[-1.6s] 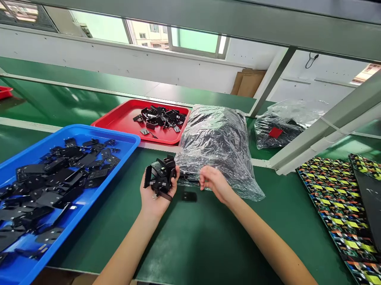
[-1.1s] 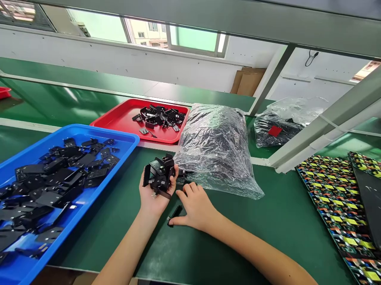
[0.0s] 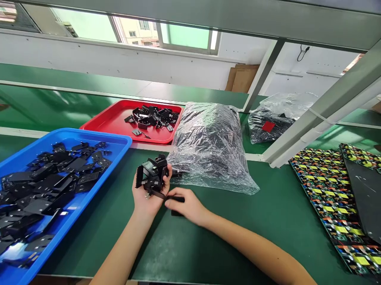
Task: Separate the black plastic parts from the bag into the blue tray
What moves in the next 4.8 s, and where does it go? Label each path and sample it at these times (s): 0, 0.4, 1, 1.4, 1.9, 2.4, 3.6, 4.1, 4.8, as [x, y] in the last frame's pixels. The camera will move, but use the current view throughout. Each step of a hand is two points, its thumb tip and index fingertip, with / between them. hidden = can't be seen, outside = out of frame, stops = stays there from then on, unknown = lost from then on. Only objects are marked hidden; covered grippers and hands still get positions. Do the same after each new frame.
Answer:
bunch of black plastic parts: [152, 174] [152, 176] [151, 175] [151, 174] [152, 175] [153, 175] [180, 193] [178, 199] [48, 191]
flat black plastic piece: [176, 201] [184, 181] [176, 182] [180, 181] [180, 181] [185, 184] hidden hidden hidden
left hand: [142, 168]/[157, 159] [142, 169]/[156, 160] [141, 168]/[154, 159] [142, 168]/[154, 159] [142, 168]/[156, 159] [143, 168]/[157, 160] [175, 180]/[186, 181] [177, 184]/[186, 186] [40, 182]/[45, 177]
right hand: [166, 203]/[165, 200] [177, 182]/[178, 187] [177, 193]/[183, 181] [179, 191]/[187, 183] [183, 189]/[188, 184] [190, 194]/[190, 182] [187, 185]/[185, 181] [175, 195]/[174, 187] [51, 167]/[45, 166]

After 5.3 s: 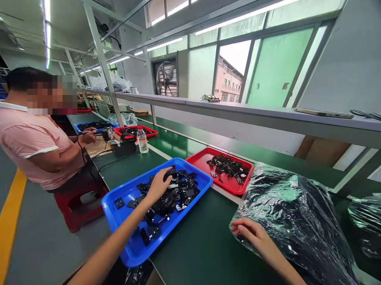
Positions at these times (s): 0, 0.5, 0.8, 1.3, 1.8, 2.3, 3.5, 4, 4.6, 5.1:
bunch of black plastic parts: hidden hidden hidden hidden [281, 267] [266, 242] [284, 258] [284, 262] [286, 262] [288, 263]
left hand: [174, 177]/[172, 171] [190, 196]/[187, 187] [299, 277]/[302, 269] [304, 274]/outside [280, 241]/[308, 265] [265, 222]/[285, 236] [280, 241]/[300, 253] [281, 243]/[301, 256] [278, 235]/[298, 253] [278, 235]/[298, 251]
right hand: [238, 224]/[231, 224] [303, 248]/[295, 227] [302, 247]/[296, 241] [313, 277]/[309, 279] outside/[311, 282] [308, 261]/[304, 260] [317, 268]/[311, 258] [325, 269]/[319, 271] [314, 277]/[305, 258] [320, 267]/[312, 260]

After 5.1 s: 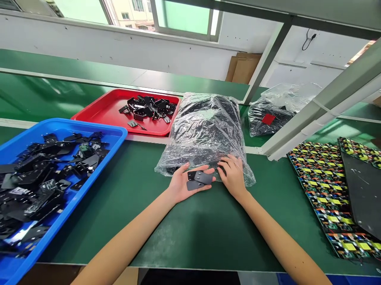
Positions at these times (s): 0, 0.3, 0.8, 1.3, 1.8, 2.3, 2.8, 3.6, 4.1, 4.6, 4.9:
bunch of black plastic parts: [199, 180] [197, 179] [199, 182] [200, 188] [196, 182] [196, 182] [196, 181] [192, 186] [189, 190] [196, 201] [195, 203]
left hand: [191, 163]/[207, 166] [190, 163]/[206, 166] [193, 164]/[210, 170] [199, 169]/[213, 174] [191, 165]/[204, 165] stops
right hand: [220, 167]/[217, 165] [216, 170]/[213, 163] [221, 168]/[216, 171] [219, 170]/[211, 174] [209, 180]/[207, 173] [209, 179]/[208, 168] [209, 178]/[207, 168] [161, 178]/[161, 173] [184, 185]/[186, 185] [163, 171]/[157, 163] [190, 171]/[185, 163]

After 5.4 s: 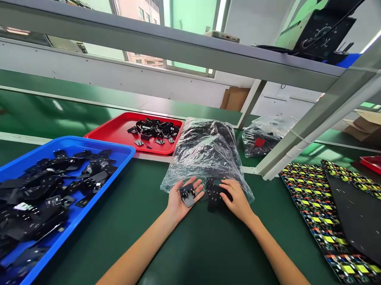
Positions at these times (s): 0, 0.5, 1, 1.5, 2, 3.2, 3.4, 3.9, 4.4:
bunch of black plastic parts: [188, 195] [194, 197] [200, 205] [199, 198] [198, 197] [199, 197] [198, 196] [205, 208] [203, 207]
left hand: [187, 181]/[195, 178] [190, 179]/[203, 179] [198, 185]/[211, 190] [194, 181]/[208, 182] [193, 181]/[206, 181] [196, 182]/[208, 182] [195, 181]/[207, 180] [203, 188]/[216, 192] [202, 188]/[212, 189]
right hand: [222, 193]/[218, 185] [216, 205]/[216, 198] [225, 200]/[221, 200] [222, 198]/[220, 194] [221, 197]/[219, 194] [226, 199]/[224, 194] [230, 201]/[225, 195] [228, 199]/[227, 199] [216, 211]/[211, 209]

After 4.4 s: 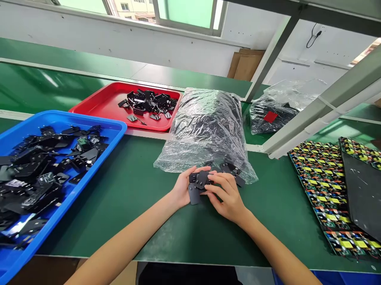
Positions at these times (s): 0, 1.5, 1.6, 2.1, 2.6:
bunch of black plastic parts: [199, 186] [202, 195] [202, 191] [197, 182] [202, 183]
left hand: [198, 167]/[210, 168] [207, 174]/[213, 179] [205, 171]/[210, 175] [200, 169]/[203, 164] [205, 179]/[210, 169]
right hand: [212, 191]/[207, 189] [210, 192]/[207, 182] [207, 196]/[210, 178] [204, 195]/[211, 174] [199, 197]/[202, 192]

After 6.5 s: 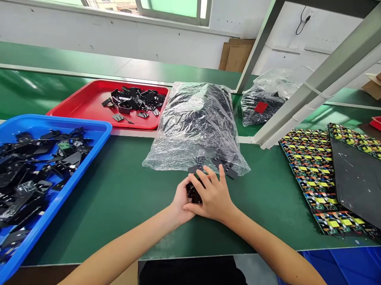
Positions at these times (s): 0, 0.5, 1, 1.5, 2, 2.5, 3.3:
flat black plastic piece: [231, 173] [234, 170] [229, 171] [219, 167] [215, 168] [207, 176] hidden
flat black plastic piece: [195, 169] [195, 169] [195, 169] [195, 169] [195, 169] [195, 169] [205, 173]
left hand: [194, 176]/[201, 179] [192, 173]/[209, 175] [193, 172]/[213, 176] [192, 170]/[209, 170] [190, 169]/[206, 167] [191, 170]/[208, 172] [197, 176]/[215, 183]
right hand: [185, 205]/[189, 177] [233, 174]/[237, 168] [230, 173]/[232, 172] [225, 171]/[221, 164] [222, 174]/[216, 166] [211, 182]/[213, 176] [203, 174]/[200, 169]

